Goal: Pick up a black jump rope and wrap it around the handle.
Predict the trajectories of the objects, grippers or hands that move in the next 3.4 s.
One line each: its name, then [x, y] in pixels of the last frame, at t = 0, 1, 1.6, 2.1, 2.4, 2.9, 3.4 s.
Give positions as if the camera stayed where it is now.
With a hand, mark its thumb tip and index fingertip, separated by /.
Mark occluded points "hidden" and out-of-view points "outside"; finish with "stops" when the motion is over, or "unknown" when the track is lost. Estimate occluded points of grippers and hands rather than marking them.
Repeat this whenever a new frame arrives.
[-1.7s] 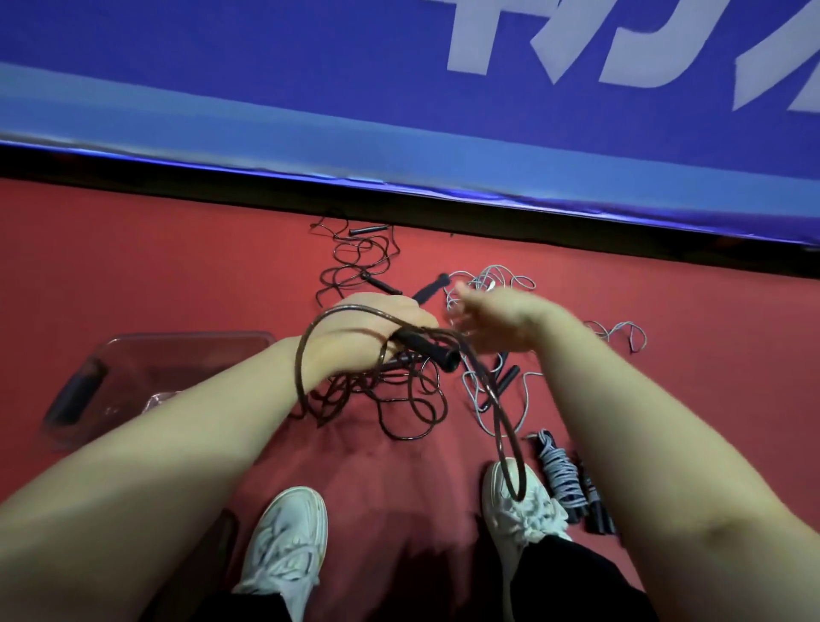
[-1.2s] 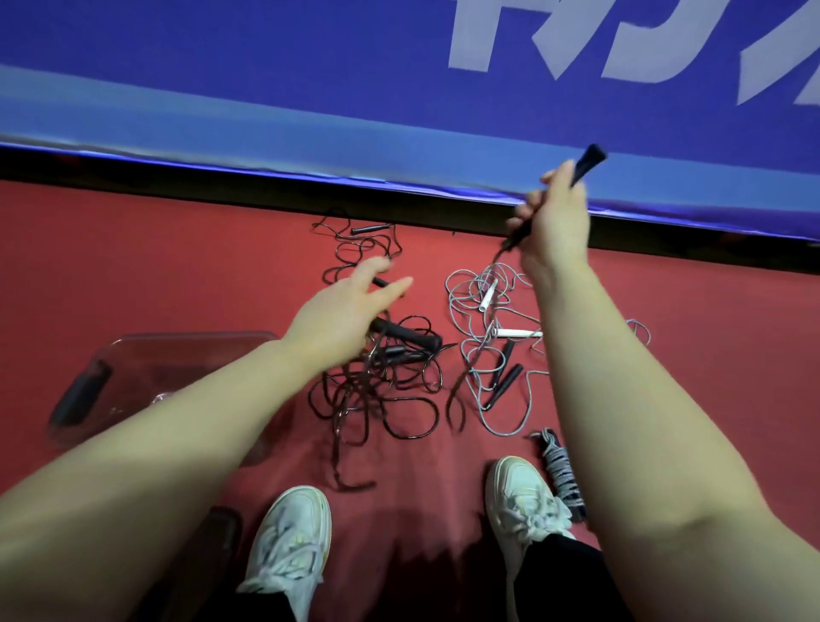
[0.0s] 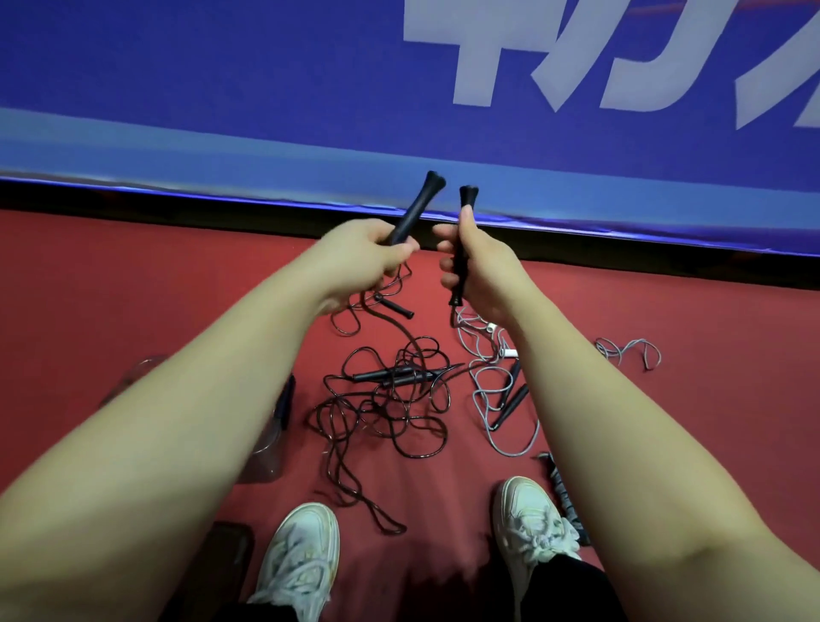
black jump rope: [429, 244] [421, 228] [419, 251] [410, 245] [381, 208] [282, 226] [356, 283]
left hand: [409, 250]/[416, 251] [424, 243]/[437, 242] [427, 248]/[434, 262] [426, 270]/[428, 245] [405, 195]/[391, 200] [305, 225]/[293, 238] [380, 296]/[368, 308]
right hand: [457, 210]/[431, 233] [453, 150]/[451, 117] [437, 187]/[416, 178] [413, 174]/[403, 187] [413, 301]/[404, 306] [507, 303]/[506, 306] [541, 269]/[519, 264]

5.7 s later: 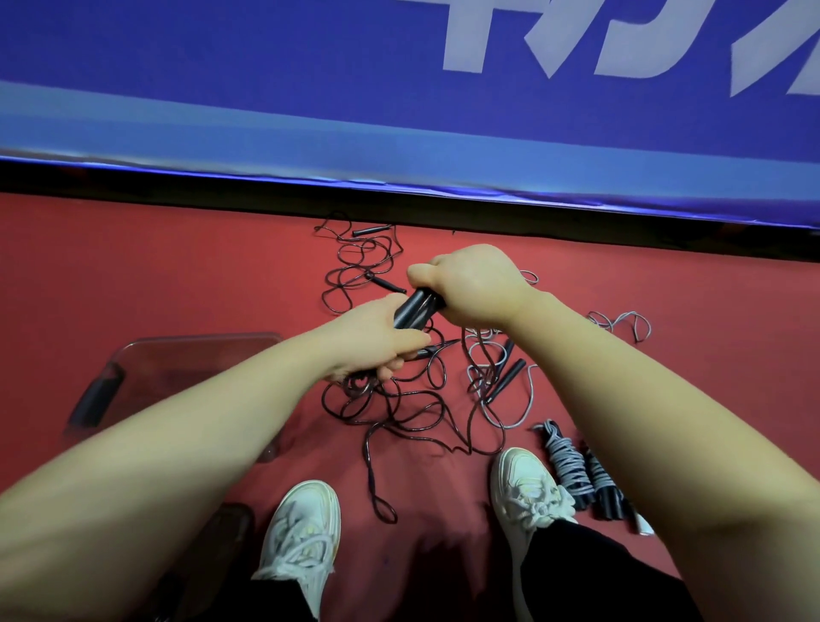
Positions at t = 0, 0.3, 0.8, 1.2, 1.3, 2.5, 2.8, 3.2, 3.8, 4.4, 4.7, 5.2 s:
black jump rope: [410, 314] [411, 303] [397, 320] [390, 304] [386, 300] [391, 299] [367, 281] [379, 298] [421, 329] [377, 265] [367, 248] [389, 243]
left hand: [429, 337]/[420, 327] [439, 319]/[425, 314] [420, 337]/[412, 339] [418, 320]/[404, 330] [417, 299]/[404, 327] [395, 299]/[378, 315] [375, 251]/[390, 286] [412, 325]/[392, 328] [407, 350]/[397, 364] [384, 279]/[376, 296] [377, 262]/[369, 270] [419, 271]/[402, 263]
right hand: [435, 284]/[425, 277] [434, 276]/[427, 267] [437, 303]/[416, 281] [434, 266]/[421, 275] [433, 272]/[423, 273] [419, 278]/[420, 302] [400, 280]/[396, 307] [410, 307]/[418, 327] [436, 292]/[435, 299] [399, 260]/[411, 274] [414, 297]/[424, 330] [442, 291]/[444, 318]

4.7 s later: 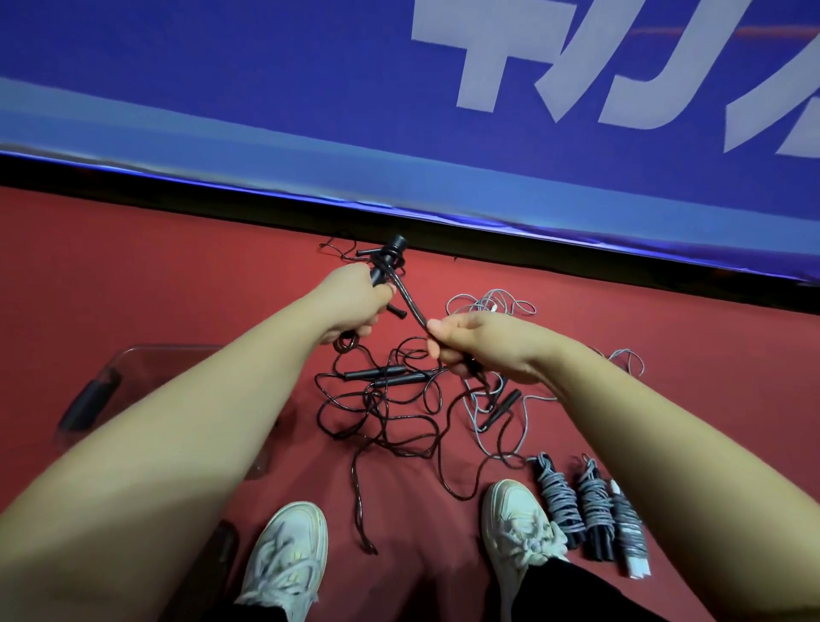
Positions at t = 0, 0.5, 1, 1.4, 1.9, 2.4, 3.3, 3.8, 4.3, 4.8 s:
black jump rope: [381, 273] [404, 271] [416, 327] [401, 300] [422, 334] [412, 363] [387, 282] [415, 328] [441, 371] [404, 353]
left hand: [388, 287]/[381, 294] [432, 300]/[417, 292] [436, 381]/[450, 359] [428, 339]/[423, 347] [436, 378]/[406, 370] [385, 382]/[370, 395] [403, 314]/[406, 309] unknown
right hand: [424, 324]/[432, 357] [450, 320]/[451, 346] [460, 327]/[474, 347] [466, 324]/[467, 353] [462, 315]/[467, 334] [428, 327]/[432, 337] [423, 340]/[429, 359] unknown

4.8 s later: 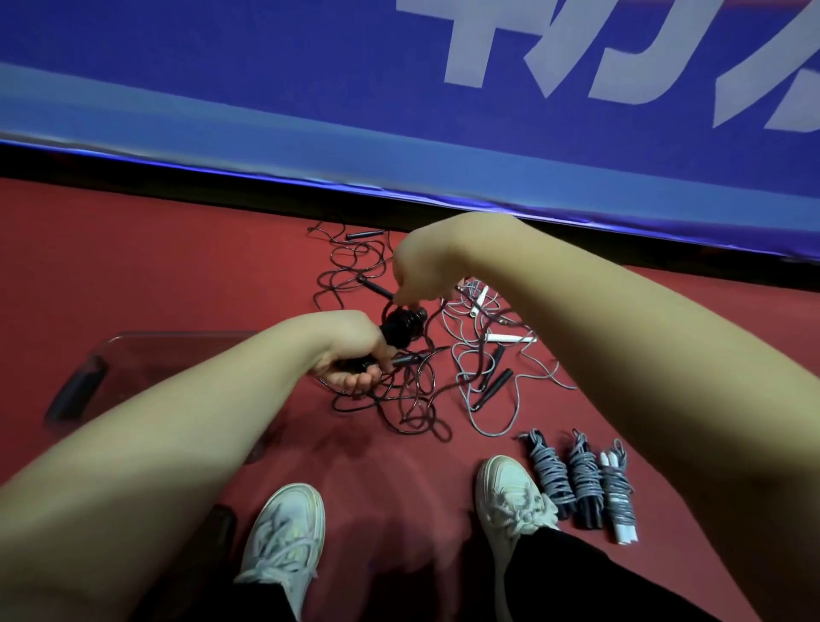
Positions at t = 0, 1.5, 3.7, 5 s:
black jump rope: [395, 332] [434, 336] [433, 323] [373, 269]
left hand: [390, 359]/[388, 365] [423, 377]/[424, 394] [416, 370]/[409, 374] [374, 291]/[383, 287]
right hand: [397, 293]/[426, 304] [464, 311]/[462, 324] [433, 371]/[436, 371] [424, 337]/[440, 351]

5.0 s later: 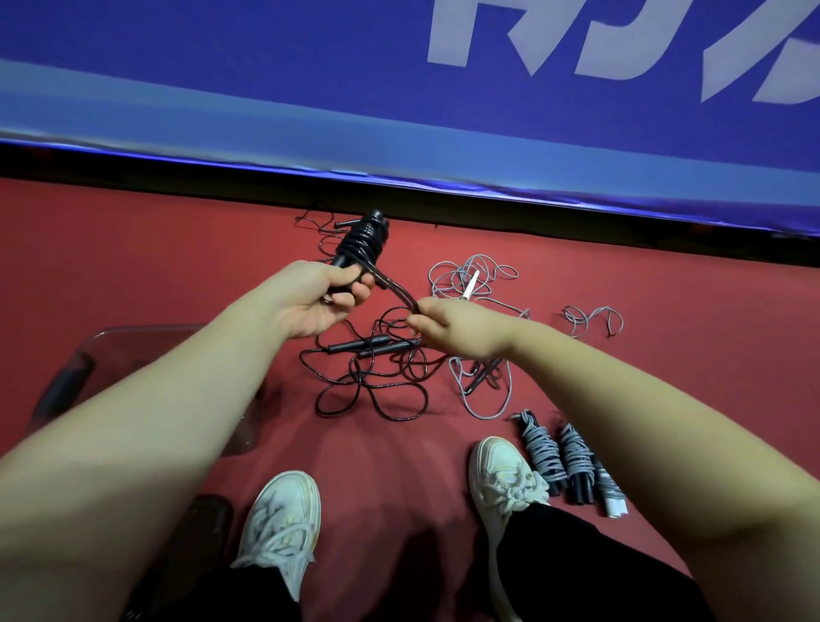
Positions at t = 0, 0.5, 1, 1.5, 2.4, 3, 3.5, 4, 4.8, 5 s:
black jump rope: [355, 254] [420, 263] [422, 398] [366, 271] [400, 241] [404, 251] [372, 211] [409, 256] [360, 223] [365, 218]
right hand: [409, 321]/[425, 334] [411, 350]/[420, 355] [417, 313]/[427, 320] [406, 291]/[406, 297] [417, 311]/[404, 301] [407, 233]/[396, 237] [447, 306]/[450, 310] [456, 292]/[437, 268] [398, 273]/[379, 297] [397, 271]/[381, 293]

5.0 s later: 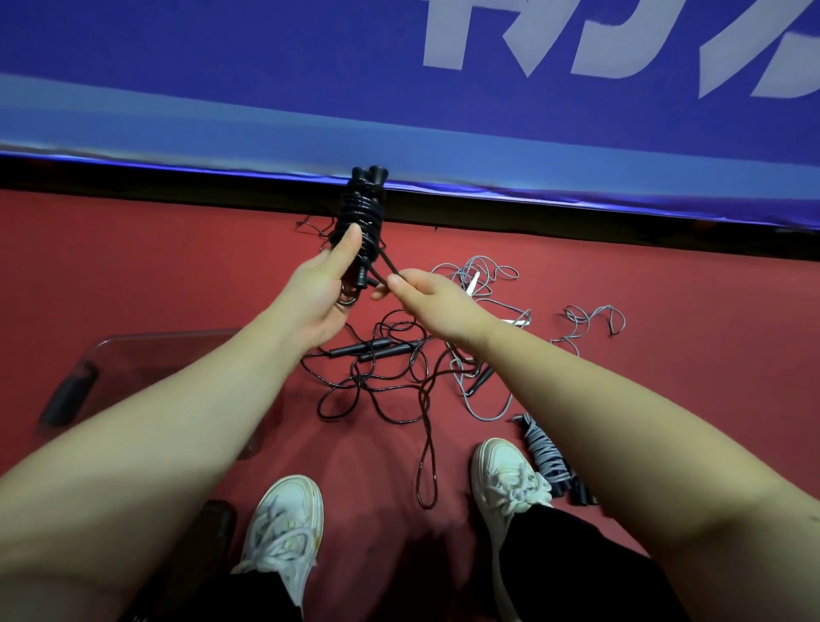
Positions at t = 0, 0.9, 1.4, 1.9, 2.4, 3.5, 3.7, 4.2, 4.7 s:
black jump rope: [360, 223] [373, 285] [388, 258] [398, 293] [398, 301] [376, 238] [335, 235] [355, 324] [401, 351]
left hand: [364, 228]/[376, 246] [380, 257]/[378, 263] [376, 252]/[344, 219] [398, 334]/[382, 288] [404, 333]/[390, 316] [380, 267]/[365, 263] [346, 261]/[344, 240] [342, 348]/[366, 301] [393, 380]/[388, 362]
right hand: [393, 275]/[378, 297] [418, 269]/[434, 281] [443, 242]/[433, 257] [452, 249]/[443, 262] [442, 266]/[434, 276] [415, 283]/[410, 296] [411, 315]/[414, 327] [417, 265]/[420, 250] [400, 292]/[415, 286]

